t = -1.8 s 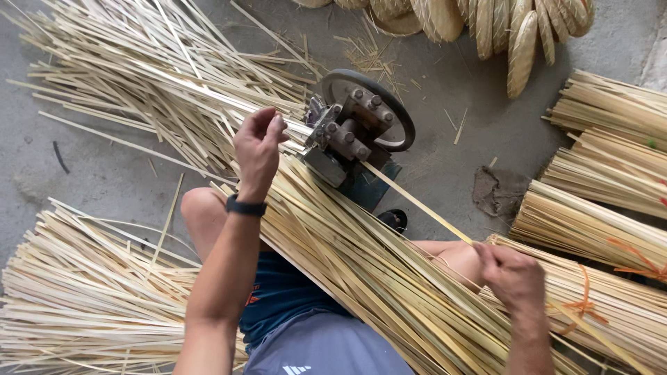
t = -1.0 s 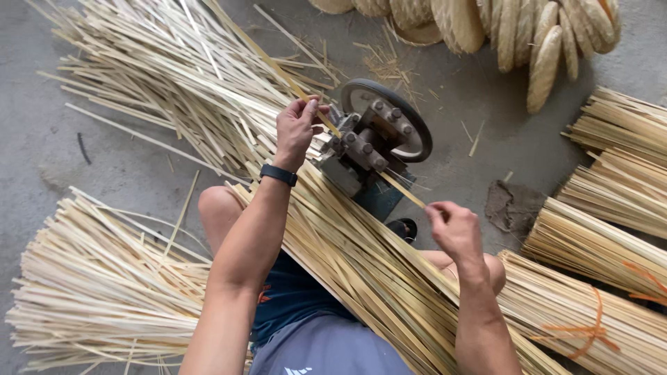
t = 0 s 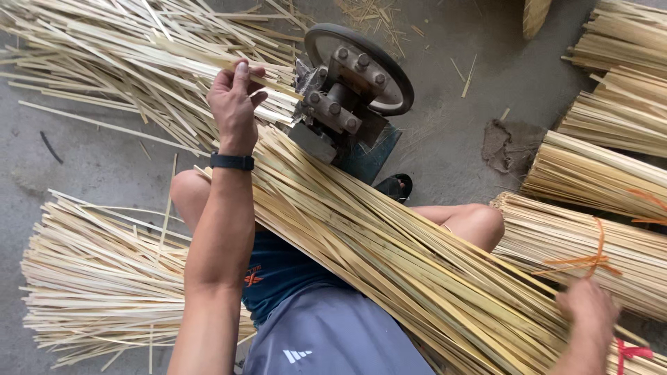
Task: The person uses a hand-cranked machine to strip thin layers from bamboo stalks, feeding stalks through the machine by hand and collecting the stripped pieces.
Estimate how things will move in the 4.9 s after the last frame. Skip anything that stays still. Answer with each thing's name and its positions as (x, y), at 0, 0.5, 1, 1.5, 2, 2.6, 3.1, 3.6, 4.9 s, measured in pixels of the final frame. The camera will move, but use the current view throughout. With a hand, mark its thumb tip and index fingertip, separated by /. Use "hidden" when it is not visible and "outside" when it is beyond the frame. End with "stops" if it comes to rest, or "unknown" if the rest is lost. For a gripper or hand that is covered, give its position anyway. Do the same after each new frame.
bunch of thin bamboo strips: hidden (206, 68) (230, 75) (231, 55) (240, 54) (194, 53) (189, 57) (220, 64) (204, 40)
bamboo strip: hidden hidden (493, 217) (398, 157) (267, 73) hidden hidden hidden hidden
bamboo strip: hidden hidden hidden hidden hidden hidden (483, 245) (486, 217) hidden
left hand: (241, 63)/(247, 63) (201, 62)/(213, 49) (240, 64)/(248, 67) (257, 58)/(262, 61) (257, 53)/(264, 58) (184, 40)/(204, 34) (188, 53)/(209, 47) (228, 56)/(244, 60) (208, 40)/(231, 39)
right hand: (555, 291)/(563, 280) (427, 218)/(426, 214) (454, 194)/(451, 190) (440, 182)/(448, 191) (424, 193)/(431, 185) (560, 293)/(578, 275) (451, 232)/(444, 230) (461, 212)/(470, 212) (398, 231)/(399, 226)

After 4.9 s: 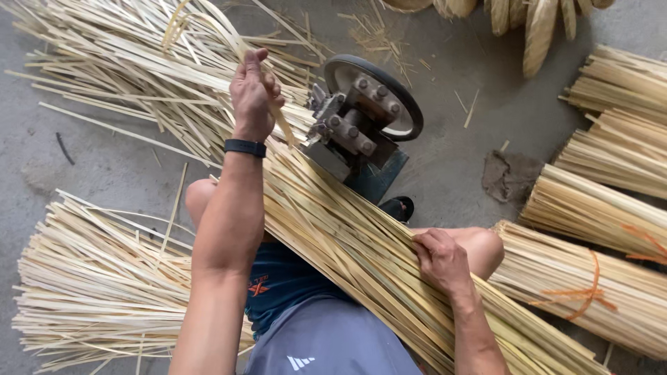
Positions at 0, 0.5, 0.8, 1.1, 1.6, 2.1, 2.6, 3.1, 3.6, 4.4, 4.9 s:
bunch of thin bamboo strips: (244, 54) (267, 66) (272, 71) (283, 71) (287, 72) (269, 59) (269, 66) (249, 80) (280, 73) (231, 53) (246, 72)
bamboo strip: hidden (484, 254) (517, 250) (484, 228) (431, 191) hidden hidden hidden hidden hidden hidden
bamboo strip: hidden hidden hidden hidden hidden (459, 236) (499, 242) (425, 186) (313, 37) hidden hidden
bamboo strip: hidden hidden hidden hidden hidden hidden hidden hidden hidden (488, 251) (502, 236)
left hand: (249, 55)/(268, 55) (271, 76)/(280, 67) (278, 75)/(292, 74) (289, 71)/(301, 83) (296, 76)/(308, 79) (286, 70)/(298, 72) (275, 72)/(292, 80) (272, 68)/(268, 84) (318, 78)/(315, 90) (251, 63)/(262, 67) (260, 82)/(267, 77)
right hand: (414, 245)/(414, 239) (478, 256)/(478, 251) (519, 251)/(527, 253) (474, 224)/(477, 224) (461, 214)/(464, 216) (448, 232)/(445, 228) (456, 219)/(459, 211) (448, 208)/(453, 206) (405, 243)/(408, 237) (485, 251)/(478, 249) (488, 227)/(488, 236)

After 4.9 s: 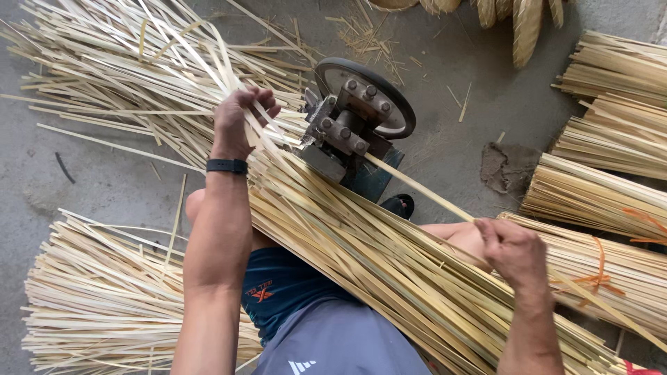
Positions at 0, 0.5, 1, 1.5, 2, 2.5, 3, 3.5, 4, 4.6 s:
bunch of thin bamboo strips: (231, 85) (257, 89) (256, 83) (229, 83) (250, 94) (261, 93) (264, 87) (203, 71) (153, 98) (128, 78)
bamboo strip: (495, 232) (412, 185) (284, 101) hidden hidden hidden hidden hidden hidden hidden
bamboo strip: hidden hidden hidden (507, 243) (472, 222) (404, 182) (303, 63) (254, 75) hidden hidden
bamboo strip: hidden hidden hidden hidden hidden hidden hidden hidden (452, 243) (452, 219)
left hand: (246, 95)/(253, 89) (277, 86)/(283, 98) (273, 84)/(284, 92) (244, 78)/(255, 87) (268, 91)/(280, 100) (277, 89)/(288, 100) (276, 89)/(290, 75) (200, 63)/(235, 65) (157, 91)/(166, 89) (138, 80)/(162, 72)
right hand: (481, 224)/(481, 232) (456, 212)/(457, 214) (398, 227)/(398, 224) (485, 233)/(491, 229) (461, 219)/(466, 220) (453, 211)/(459, 213) (390, 232)/(394, 229) (389, 240)/(392, 233) (447, 241)/(441, 229) (458, 226)/(461, 224)

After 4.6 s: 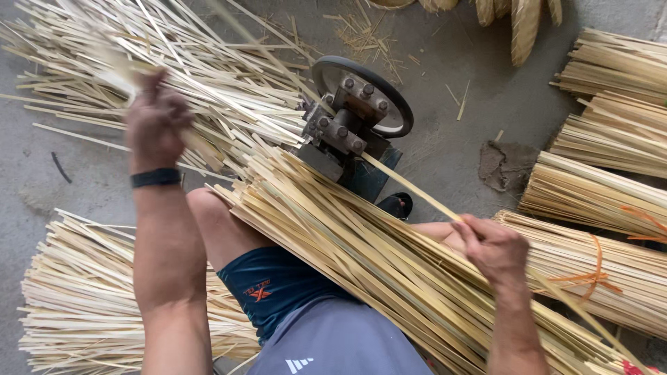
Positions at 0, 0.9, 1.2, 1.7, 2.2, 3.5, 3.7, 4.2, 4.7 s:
bunch of thin bamboo strips: (130, 75) (245, 90) (244, 91) (250, 92) (258, 90) (232, 81) (249, 87) (263, 89) (178, 59)
bamboo strip: (453, 217) (262, 42) stops
bamboo strip: hidden (443, 228) (477, 238) (495, 240) (413, 185) hidden hidden hidden hidden
bamboo strip: hidden hidden hidden hidden hidden (478, 230) (427, 193) (296, 106) hidden
left hand: (141, 77)/(164, 70) (258, 91)/(275, 96) (256, 91)/(270, 94) (267, 87)/(280, 98) (280, 87)/(287, 96) (255, 75)/(262, 91) (278, 86)/(281, 97) (279, 81)/(294, 89) (182, 48)/(208, 54)
right hand: (458, 225)/(461, 223) (401, 217)/(403, 215) (464, 237)/(462, 234) (468, 226)/(471, 235) (449, 210)/(452, 209) (450, 215)/(451, 216) (445, 208)/(447, 207) (410, 228)/(410, 225) (420, 243)/(422, 242)

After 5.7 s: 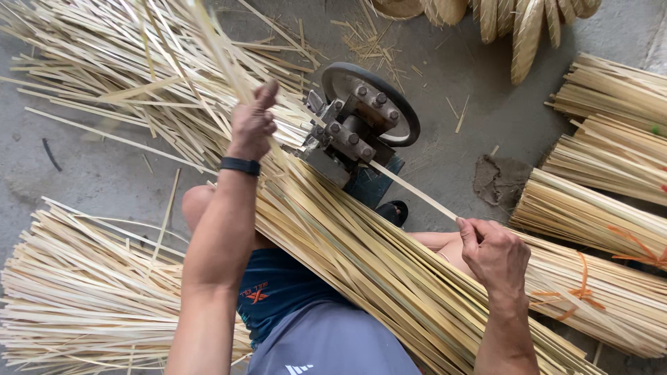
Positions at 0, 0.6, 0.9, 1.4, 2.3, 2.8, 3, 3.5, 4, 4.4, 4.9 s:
bunch of thin bamboo strips: (238, 81) (272, 82) (242, 72) (239, 78) (195, 81) (169, 83) (233, 89) (277, 93) (225, 71) (230, 85) (242, 99)
bamboo strip: (448, 214) (304, 102) (273, 88) hidden hidden hidden hidden hidden hidden hidden hidden
bamboo strip: hidden hidden hidden hidden (512, 250) (480, 234) (439, 202) (314, 99) hidden hidden hidden
left hand: (272, 83)/(274, 91) (294, 83)/(306, 93) (261, 70)/(279, 78) (256, 78)/(278, 81) (3, 64)/(12, 54) (186, 68)/(213, 76) (258, 79)/(273, 92) (308, 88)/(311, 91) (237, 62)/(255, 69) (243, 72)/(255, 80) (257, 83)/(267, 79)
right hand: (460, 224)/(465, 227) (400, 253)/(405, 245) (406, 248)/(409, 244) (403, 255)/(403, 251) (526, 259)/(523, 262) (462, 222)/(465, 234) (460, 220)/(461, 222) (421, 241)/(423, 235) (419, 251)/(419, 247) (425, 252)/(424, 246) (444, 257)/(441, 252)

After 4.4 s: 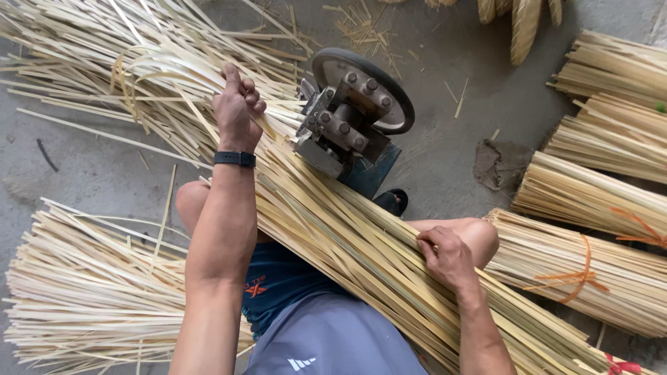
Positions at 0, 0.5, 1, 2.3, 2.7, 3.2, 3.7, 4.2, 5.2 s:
bunch of thin bamboo strips: (214, 81) (227, 95) (230, 91) (222, 73) (233, 89) (254, 82) (255, 84) (224, 81) (256, 84)
bamboo strip: hidden (460, 258) (501, 240) hidden hidden hidden hidden hidden hidden
bamboo strip: hidden hidden hidden (476, 239) (482, 223) (392, 165) (292, 93) hidden hidden
bamboo strip: hidden hidden hidden hidden hidden hidden hidden (465, 211) (291, 97)
left hand: (226, 67)/(240, 74) (241, 78)/(252, 74) (245, 78)/(260, 75) (246, 64)/(261, 71) (250, 72)/(271, 82) (274, 72)/(291, 82) (274, 73)/(290, 80) (240, 67)/(246, 70) (273, 74)/(287, 80)
right hand: (421, 243)/(419, 236) (440, 247)/(436, 242) (488, 229)/(489, 234) (464, 230)/(458, 235) (443, 198)/(448, 206) (441, 190)/(445, 206) (396, 220)/(396, 219) (465, 208)/(472, 219) (408, 228)/(410, 224)

